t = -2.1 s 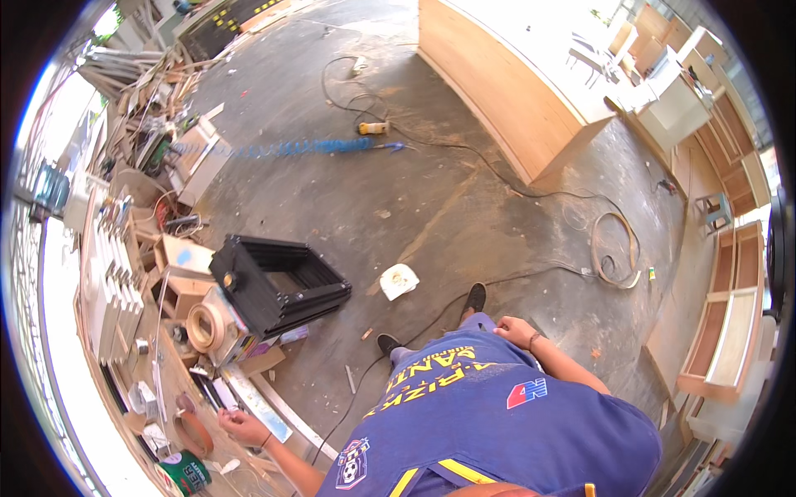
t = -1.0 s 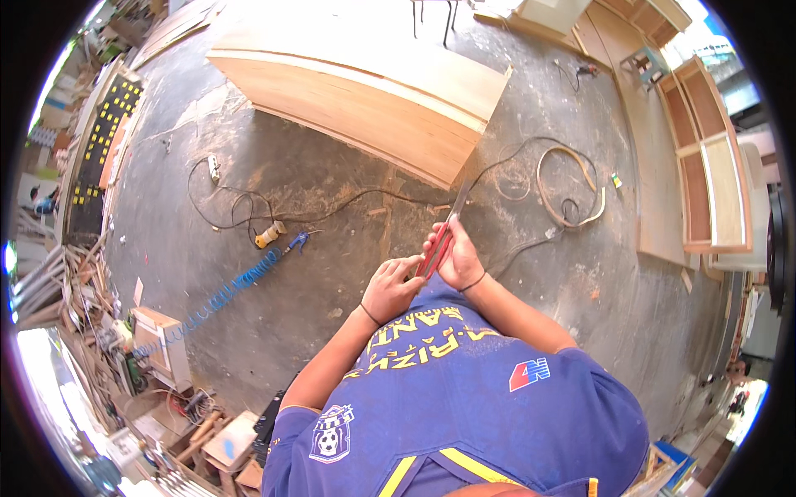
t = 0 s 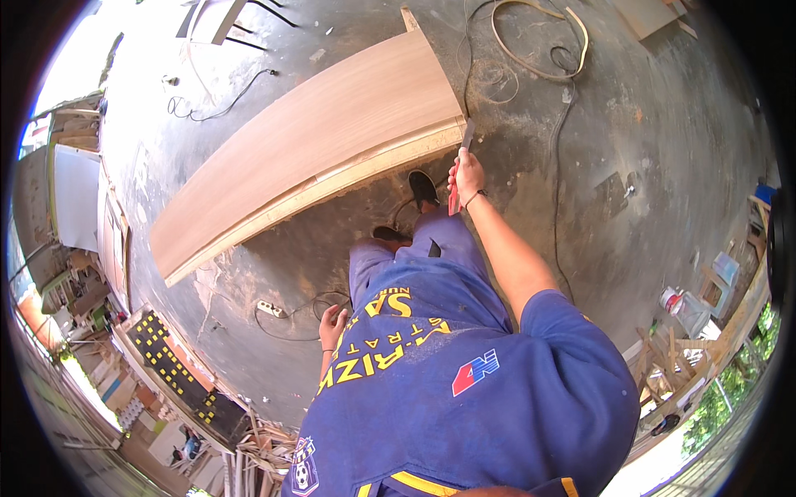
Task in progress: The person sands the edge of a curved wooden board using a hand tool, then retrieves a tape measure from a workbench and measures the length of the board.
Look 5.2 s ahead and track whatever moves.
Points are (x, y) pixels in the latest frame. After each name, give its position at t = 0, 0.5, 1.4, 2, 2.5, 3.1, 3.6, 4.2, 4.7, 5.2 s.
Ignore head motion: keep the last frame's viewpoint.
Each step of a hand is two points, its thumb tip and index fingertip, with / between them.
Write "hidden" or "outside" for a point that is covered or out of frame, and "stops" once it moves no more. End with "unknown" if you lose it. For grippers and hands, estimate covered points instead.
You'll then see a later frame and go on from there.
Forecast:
red utility knife: (460, 169) (464, 166) (469, 169) (466, 168) (453, 172) (434, 176) (440, 179) (425, 177) (404, 185) (422, 178)
left hand: (345, 310)/(336, 305) (319, 288)/(314, 284) (330, 292)/(327, 288) (326, 295)/(325, 291) (317, 302)/(317, 301) (316, 315)/(316, 312) (309, 308)/(309, 306) (315, 317)/(315, 315) (315, 330)/(316, 328) (307, 322)/(306, 319)
right hand: (463, 148)/(457, 162) (465, 145)/(461, 159) (467, 151)/(463, 166) (454, 153)/(457, 166) (451, 155)/(449, 169) (433, 161)/(432, 174) (440, 163)/(437, 175) (420, 159)/(422, 172) (400, 169)/(400, 183) (419, 163)/(419, 175)

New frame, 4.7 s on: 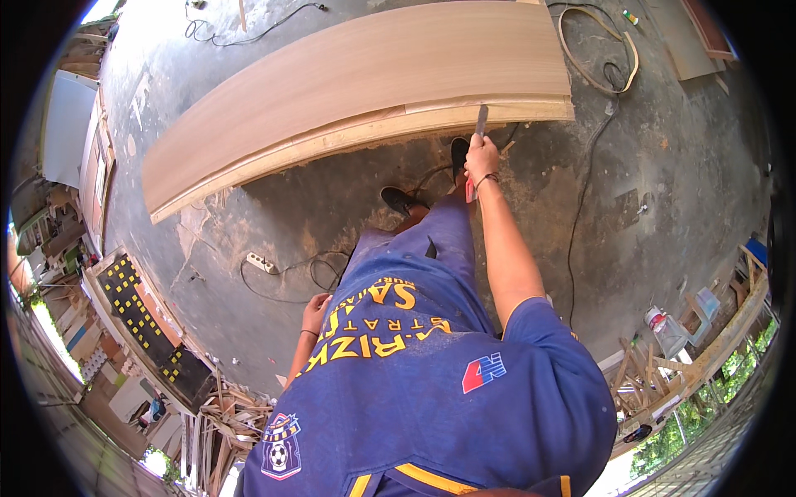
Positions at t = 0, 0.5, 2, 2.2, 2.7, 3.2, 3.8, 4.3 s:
red utility knife: (476, 150) (496, 148) (442, 149) (430, 152) (418, 157) (391, 163) (424, 162) (379, 161)
thin sliver of wood veneer: hidden hidden (520, 97) (533, 93) (316, 44) (185, 146) (205, 161) hidden
left hand: (329, 298)/(328, 295) (321, 287)/(319, 283) (487, 99)/(481, 97) (488, 93)/(483, 91) (306, 65)/(299, 72) (186, 171)/(185, 177) (206, 189)/(206, 195) (225, 287)/(226, 292)
right hand: (477, 133)/(472, 147) (498, 133)/(493, 144) (445, 135)/(442, 145) (431, 139)/(429, 149) (421, 141)/(419, 151) (389, 149)/(390, 159) (427, 145)/(420, 157) (376, 144)/(379, 152)

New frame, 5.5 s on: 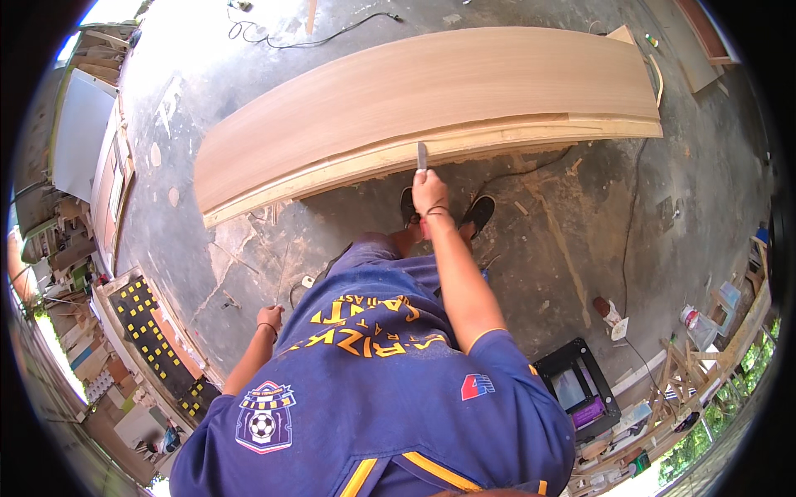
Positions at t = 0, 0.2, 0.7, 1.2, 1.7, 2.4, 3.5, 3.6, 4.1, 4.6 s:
red utility knife: (423, 185) (475, 176) (424, 184) (367, 196) (358, 198) (333, 207) (295, 216) (287, 221) (237, 254) (267, 228)
left hand: (281, 304)/(283, 310) (287, 302)/(290, 308) (308, 353)/(310, 357) (275, 340)/(280, 345) (274, 338)/(278, 342) (272, 341)/(275, 344) (218, 320)/(222, 324) (218, 322)/(223, 326) (215, 332)/(221, 335) (220, 326)/(226, 331)
right hand: (421, 169)/(423, 179) (476, 159)/(473, 170) (424, 167)/(422, 178) (363, 180)/(369, 187) (353, 183)/(353, 194) (329, 191)/(331, 203) (292, 201)/(293, 211) (284, 204)/(285, 216) (228, 246)/(235, 246) (263, 215)/(265, 225)

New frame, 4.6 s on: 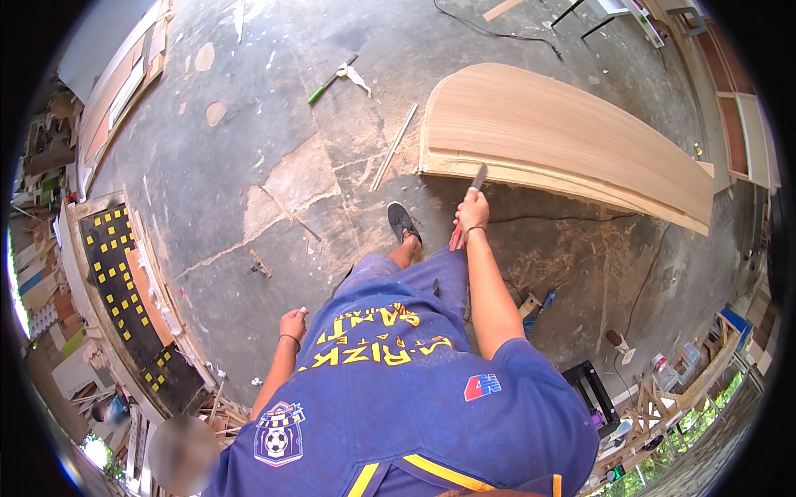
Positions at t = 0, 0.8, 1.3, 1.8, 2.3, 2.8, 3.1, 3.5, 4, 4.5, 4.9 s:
red utility knife: (470, 204) (446, 181) (426, 172) (480, 171) (476, 153) (492, 154) (520, 170) (539, 199) (553, 342) (547, 332) (564, 333)
thin sliver of wood veneer: hidden hidden hidden hidden hidden hidden hidden hidden (506, 198) (577, 144) (614, 202)
left hand: (304, 307)/(308, 314) (320, 313)/(324, 317) (326, 320)/(327, 322) (329, 299)/(334, 304) (310, 298)/(315, 302) (317, 293)/(319, 296) (328, 275)/(330, 277) (334, 244)/(331, 246) (484, 202)/(473, 201) (566, 152)/(560, 149) (606, 192)/(603, 188)
right hand: (472, 187)/(465, 198) (439, 181)/(444, 179) (422, 170)/(429, 167) (475, 175)/(476, 163) (479, 155)/(472, 148) (491, 150)/(487, 147) (521, 168)/(519, 165) (540, 204)/(540, 195) (556, 334)/(546, 338) (552, 334)/(548, 326) (566, 335)/(563, 335)

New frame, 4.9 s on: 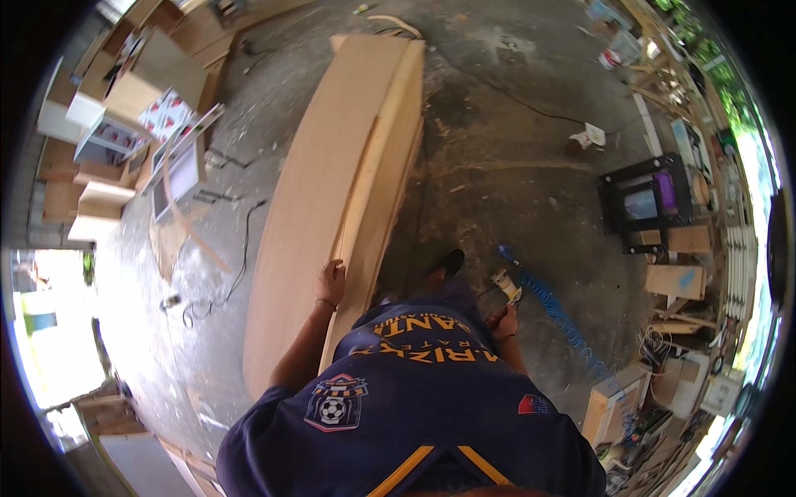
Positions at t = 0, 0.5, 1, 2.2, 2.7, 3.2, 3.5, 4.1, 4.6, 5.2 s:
red utility knife: (505, 308) (538, 279) (573, 246) (658, 159) (676, 139) (699, 139) (700, 146) hidden hidden hidden
long aluminium LED strip: hidden hidden hidden hidden hidden (720, 116) (720, 116) (720, 116) (710, 114) (720, 86)
thin sliver of wood veneer: (358, 244) (435, 178) hidden hidden hidden hidden hidden hidden hidden hidden
left hand: (343, 268)/(341, 264) (424, 204)/(422, 204) (482, 152)/(478, 147) (553, 130)/(545, 134) (578, 107)/(571, 109) (581, 85)/(575, 88) (569, 81)/(564, 81) (600, 39)/(597, 41) (609, 52)/(603, 52) (593, 62)/(591, 62)
right hand: (510, 301)/(505, 313) (541, 275)/(528, 283) (578, 242)/(565, 246) (658, 154)/(656, 159) (676, 136)/(675, 139) (698, 141)/(700, 140) (701, 149)/(703, 148) (716, 121)/(717, 121) (709, 119)/(711, 120) (716, 85)/(717, 82)

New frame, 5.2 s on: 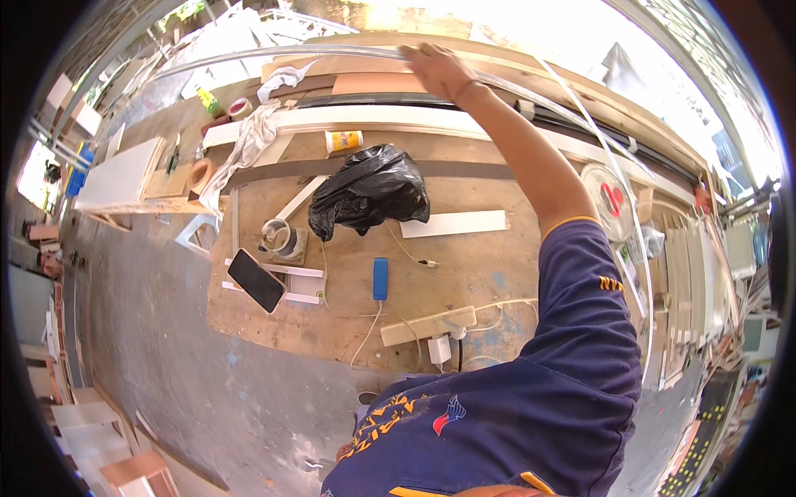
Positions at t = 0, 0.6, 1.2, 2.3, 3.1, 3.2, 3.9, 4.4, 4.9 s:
long aluminium LED strip: (429, 60) (158, 345) outside outside outside outside outside outside outside
left hand: (353, 438)/(350, 434) (337, 451)/(339, 448) outside outside outside outside outside outside outside
right hand: (414, 67)/(404, 50) (162, 347)/(137, 345) outside outside outside outside outside outside outside

